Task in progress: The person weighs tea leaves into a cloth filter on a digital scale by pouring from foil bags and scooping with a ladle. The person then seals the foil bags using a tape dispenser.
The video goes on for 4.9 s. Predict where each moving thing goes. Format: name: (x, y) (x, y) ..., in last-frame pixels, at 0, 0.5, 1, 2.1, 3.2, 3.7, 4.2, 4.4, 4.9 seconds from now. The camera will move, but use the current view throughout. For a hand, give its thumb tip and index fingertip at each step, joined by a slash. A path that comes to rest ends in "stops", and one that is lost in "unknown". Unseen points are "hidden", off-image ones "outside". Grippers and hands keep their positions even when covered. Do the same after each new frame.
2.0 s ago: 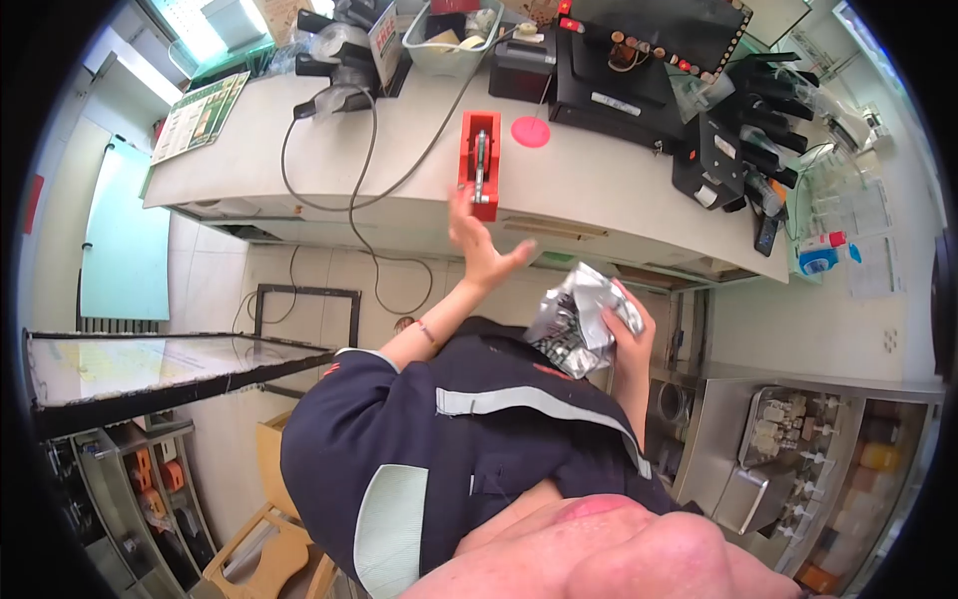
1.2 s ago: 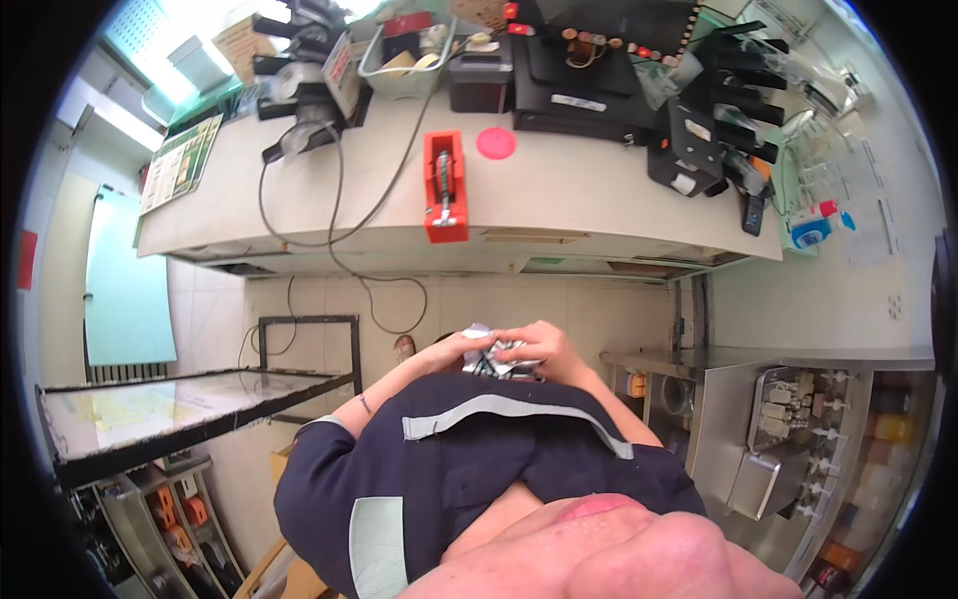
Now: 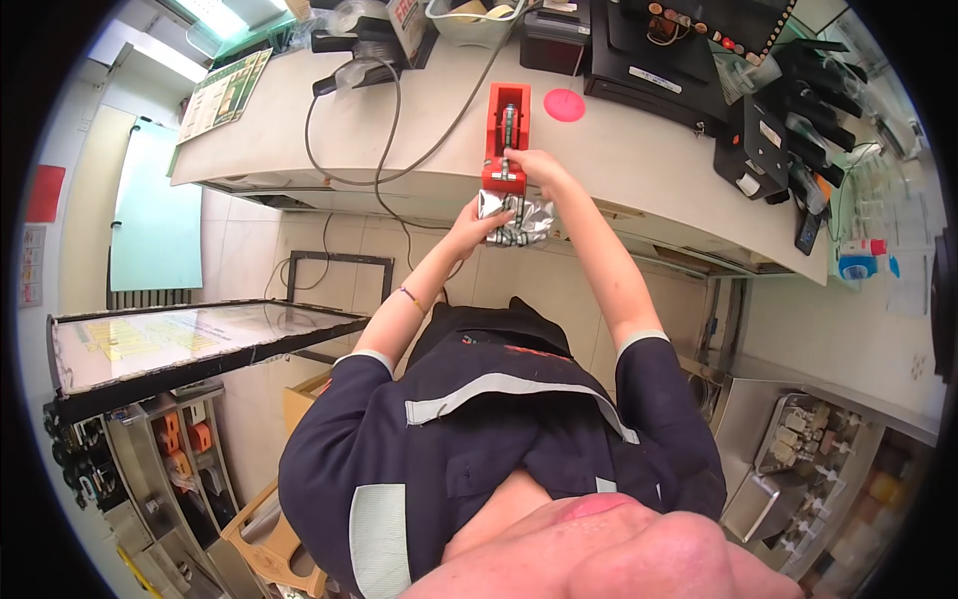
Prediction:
small silver foil bag: (515, 219) (517, 216) (509, 237) (493, 259) (387, 564) outside hidden hidden hidden
left hand: (511, 214)/(506, 197) (504, 213)/(511, 193) (500, 237)/(501, 213) (486, 263)/(484, 244) (386, 569)/(394, 568) outside outside outside outside
right hand: (507, 145)/(500, 158) (544, 299)/(544, 303) (544, 192)/(542, 184) (488, 238)/(492, 246) (386, 559)/(390, 552) outside/(324, 598) outside outside outside

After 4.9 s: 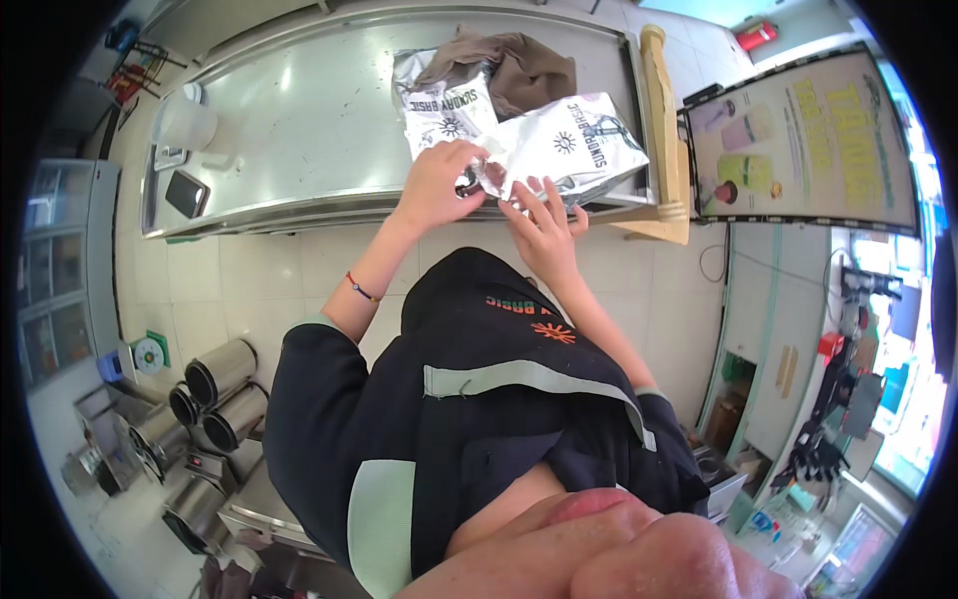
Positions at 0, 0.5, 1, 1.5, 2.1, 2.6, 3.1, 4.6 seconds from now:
silver foil tea bag: (569, 148) (622, 133) (751, 306) (759, 378) (797, 361) (803, 370) (810, 374) (804, 353)
left hand: (482, 194)/(487, 159) (598, 146)/(585, 53) (783, 322)/(791, 307) (798, 362)/(785, 375) (835, 359)/(823, 373) (830, 376)/(822, 377) (832, 377)/(829, 378) (821, 354)/(820, 351)
right hand: (515, 233)/(512, 206) (707, 143)/(713, 136) (778, 368)/(804, 338) (788, 409)/(787, 418) (812, 376)/(813, 378) (818, 385)/(820, 383) (828, 387)/(821, 380) (838, 351)/(836, 350)

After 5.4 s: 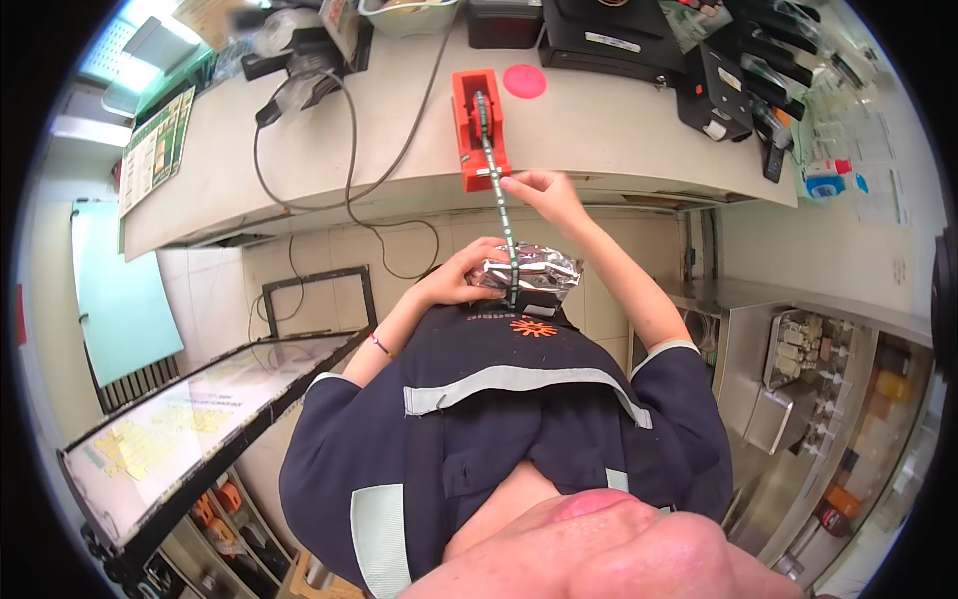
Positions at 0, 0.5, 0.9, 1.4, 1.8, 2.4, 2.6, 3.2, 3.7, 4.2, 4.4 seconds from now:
silver foil tea bag: (527, 276) (494, 264) (514, 269) (486, 292) (470, 499) outside outside outside hidden hidden hidden
left hand: (496, 295)/(508, 261) (469, 283)/(485, 256) (473, 288)/(480, 230) (500, 317)/(460, 316) (476, 498)/(471, 511) outside outside outside outside outside outside/(546, 589)
right hand: (509, 186)/(508, 190) (484, 228)/(490, 226) (508, 248)/(488, 243) (590, 372)/(574, 366) (505, 503)/(494, 496) (456, 589)/(448, 587) outside outside outside outside outside

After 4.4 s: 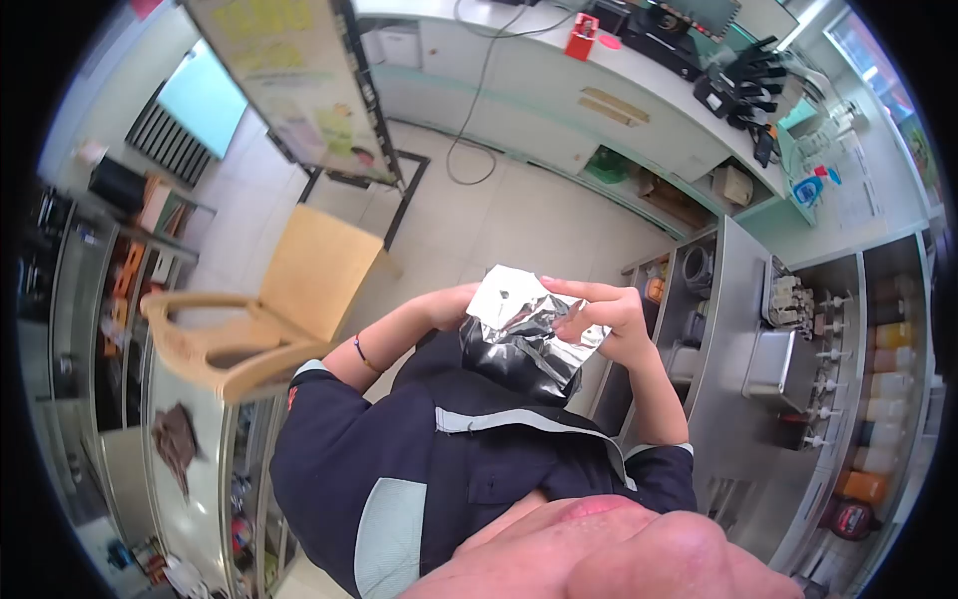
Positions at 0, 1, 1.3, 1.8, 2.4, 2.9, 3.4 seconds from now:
silver foil tea bag: (531, 332) (567, 65) (577, 55) (592, 51) (584, 40) (573, 53) (545, 20)
left hand: (504, 303)/(531, 296) (542, 63)/(551, 59) (560, 61)/(557, 52) (580, 52)/(574, 47) (569, 42)/(566, 37) (562, 60)/(566, 54) (527, 33)/(518, 32)
right hand: (573, 334)/(571, 333) (585, 91)/(574, 77) (604, 52)/(591, 39) (596, 27)/(596, 30) (592, 40)/(585, 44) (578, 60)/(582, 65) (543, 95)/(528, 101)

